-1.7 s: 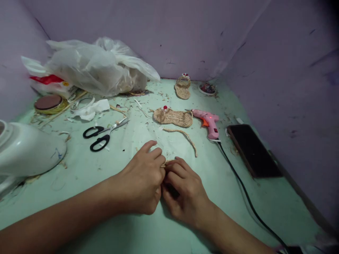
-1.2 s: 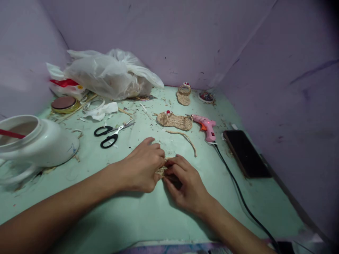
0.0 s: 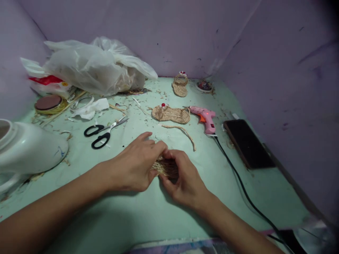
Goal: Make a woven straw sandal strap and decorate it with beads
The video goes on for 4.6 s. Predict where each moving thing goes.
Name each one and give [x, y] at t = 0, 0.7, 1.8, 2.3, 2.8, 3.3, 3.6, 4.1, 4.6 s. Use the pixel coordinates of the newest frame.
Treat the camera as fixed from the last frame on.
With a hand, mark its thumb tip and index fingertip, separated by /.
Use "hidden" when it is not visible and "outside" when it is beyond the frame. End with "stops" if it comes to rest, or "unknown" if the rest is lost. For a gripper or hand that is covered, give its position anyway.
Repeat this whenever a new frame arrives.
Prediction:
plain woven straw sandal: [160, 167] [153, 164] [165, 169] [163, 170] [162, 168] [162, 168] [158, 162] [158, 177] [155, 172]
left hand: [155, 171]/[163, 162] [129, 118]/[127, 100] [154, 172]/[154, 172] [158, 175]/[159, 171] [160, 174]/[158, 173] [161, 173]/[161, 169] [150, 165]/[149, 152] [137, 168]/[142, 168] [133, 156]/[137, 156]
right hand: [165, 176]/[163, 159] [165, 176]/[160, 163] [163, 175]/[158, 172] [164, 176]/[160, 170] [164, 175]/[160, 170] [165, 175]/[162, 169] [164, 170]/[170, 147] [171, 173]/[170, 180] [182, 162]/[179, 166]

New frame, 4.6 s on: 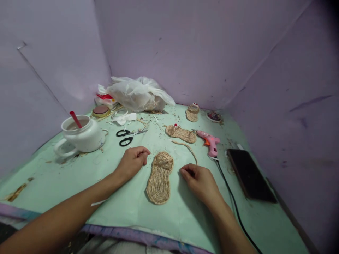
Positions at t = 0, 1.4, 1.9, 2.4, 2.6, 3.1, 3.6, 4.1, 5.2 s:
plain woven straw sandal: [160, 178] [160, 178] [160, 178] [160, 178] [160, 178] [160, 181] [166, 184] [167, 187] [166, 185]
right hand: [183, 170]/[181, 174] [202, 160]/[204, 170] unknown

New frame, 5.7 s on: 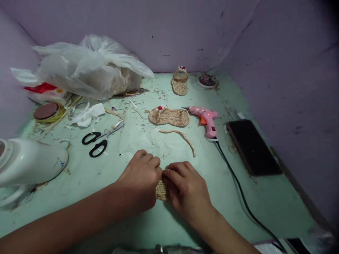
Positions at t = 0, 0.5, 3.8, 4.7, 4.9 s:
plain woven straw sandal: [160, 188] [163, 189] [158, 169] stops
clear plastic cup of beads: [208, 75] [208, 75] hidden [132, 134] [128, 130]
left hand: [154, 179]/[157, 180] [156, 184]/[156, 188] [134, 145]/[141, 150] [129, 159]/[108, 135] [127, 155]/[107, 132]

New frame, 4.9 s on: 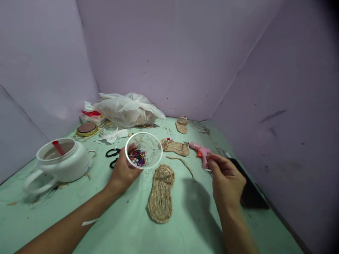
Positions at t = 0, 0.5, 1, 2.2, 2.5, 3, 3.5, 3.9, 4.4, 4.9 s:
plain woven straw sandal: [161, 193] [160, 191] [167, 175] [164, 158] [164, 158] [164, 158] [164, 158] [166, 171] [169, 168] [170, 164]
clear plastic cup of beads: [142, 152] [139, 146] [139, 148] [145, 164] [146, 164] [145, 166] [145, 163] [141, 160] [138, 159] [141, 167]
left hand: [146, 166]/[135, 147] [144, 163]/[136, 145] [143, 163]/[138, 144] [142, 167]/[142, 147] [143, 167]/[143, 147] [143, 169]/[143, 149] [144, 169]/[144, 149] [137, 161]/[135, 144] [136, 160]/[134, 143] [132, 162]/[142, 149]
right hand: [210, 158]/[209, 155] [161, 226]/[157, 211] [177, 192]/[170, 195] [173, 173]/[165, 157] [171, 175]/[161, 152] [151, 172]/[138, 166] [145, 171]/[137, 173] [171, 194]/[167, 193] [177, 189]/[172, 189] [175, 184]/[172, 184]

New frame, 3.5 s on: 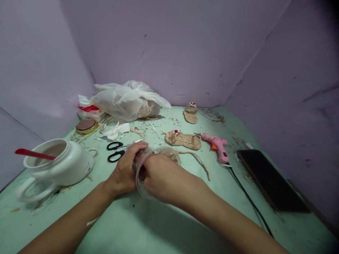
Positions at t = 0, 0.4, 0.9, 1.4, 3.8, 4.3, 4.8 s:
plain woven straw sandal: [172, 157] [175, 170] [179, 167] [186, 161] stops
clear plastic cup of beads: [148, 165] [143, 160] [140, 159] [144, 170] [147, 176] [152, 173] [143, 148]
left hand: [148, 170]/[147, 147] [141, 160]/[137, 141] [139, 159]/[135, 140] [135, 161]/[144, 147] [148, 177]/[149, 153] [146, 177]/[149, 155] [144, 163]/[137, 143]
right hand: [149, 175]/[139, 179] [183, 199]/[178, 198] [189, 191]/[184, 191] [187, 187]/[183, 187] [154, 181]/[146, 177] unknown

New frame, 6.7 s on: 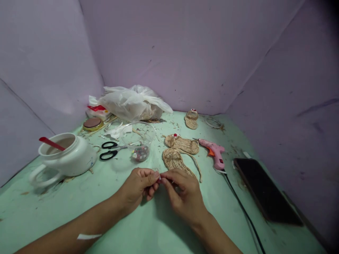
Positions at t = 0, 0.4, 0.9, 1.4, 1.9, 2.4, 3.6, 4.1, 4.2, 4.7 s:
plain woven straw sandal: [177, 164] [177, 164] [177, 164] [177, 164] [177, 164] [177, 164] [177, 164] [177, 164] [177, 164] [184, 178]
pink hot glue gun: [215, 151] [215, 151] [215, 151] [215, 151] [215, 151] [215, 151] [215, 151] [218, 142] [223, 141] [202, 155]
left hand: [163, 172]/[157, 184] [166, 177]/[155, 191] [162, 170]/[156, 187] [162, 179]/[159, 182] [158, 173]/[160, 174] [161, 182]/[167, 184] [163, 182]/[161, 185] [161, 180]/[160, 183] [162, 178]/[161, 180] [172, 172]/[170, 178]
right hand: [164, 180]/[157, 179] [165, 186]/[160, 190] [159, 179]/[156, 178] [154, 180]/[155, 183] [161, 175]/[157, 181] [162, 178]/[158, 183] [221, 151]/[222, 156] [220, 143]/[217, 144] [218, 152]/[218, 151] [192, 179]/[192, 172]

